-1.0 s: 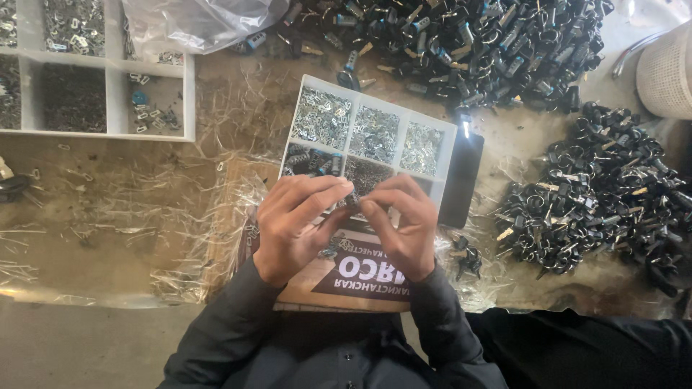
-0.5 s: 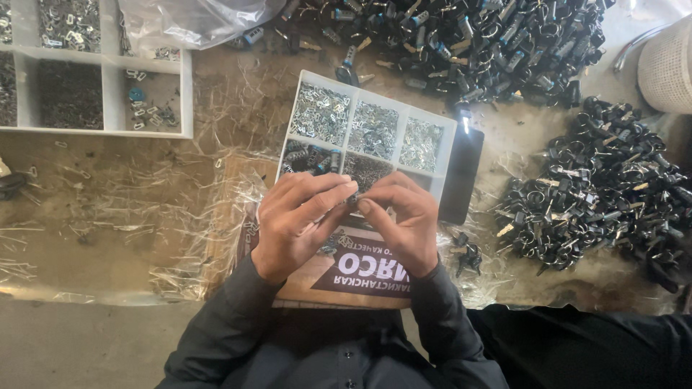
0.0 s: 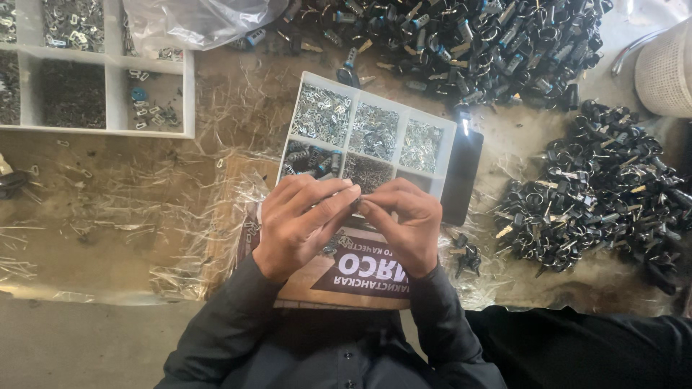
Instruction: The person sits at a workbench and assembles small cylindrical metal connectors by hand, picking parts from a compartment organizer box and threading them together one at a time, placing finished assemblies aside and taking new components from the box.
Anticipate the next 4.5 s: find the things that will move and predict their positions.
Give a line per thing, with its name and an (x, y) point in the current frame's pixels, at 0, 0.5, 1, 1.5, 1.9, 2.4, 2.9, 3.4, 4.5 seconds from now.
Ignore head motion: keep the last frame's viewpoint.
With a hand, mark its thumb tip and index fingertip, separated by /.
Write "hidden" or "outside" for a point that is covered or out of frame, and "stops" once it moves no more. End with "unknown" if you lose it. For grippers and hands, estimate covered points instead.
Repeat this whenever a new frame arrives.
small dark metal cylinder: (355, 203) (354, 200) (351, 205) (344, 197) (347, 197) (350, 202) (350, 204) (346, 203) (346, 215)
left hand: (351, 209)/(355, 189) (352, 210)/(352, 186) (345, 210)/(354, 188) (343, 207)/(345, 180) (350, 208)/(344, 179) (349, 212)/(348, 182) (346, 211)/(348, 185) (346, 213)/(345, 185) (349, 227)/(343, 202)
right hand: (363, 207)/(363, 199) (367, 204)/(368, 198) (361, 207)/(362, 199) (359, 186)/(363, 174) (371, 196)/(370, 191) (363, 198)/(364, 195) (360, 202)/(362, 195) (361, 202)/(360, 198) (359, 216)/(357, 210)

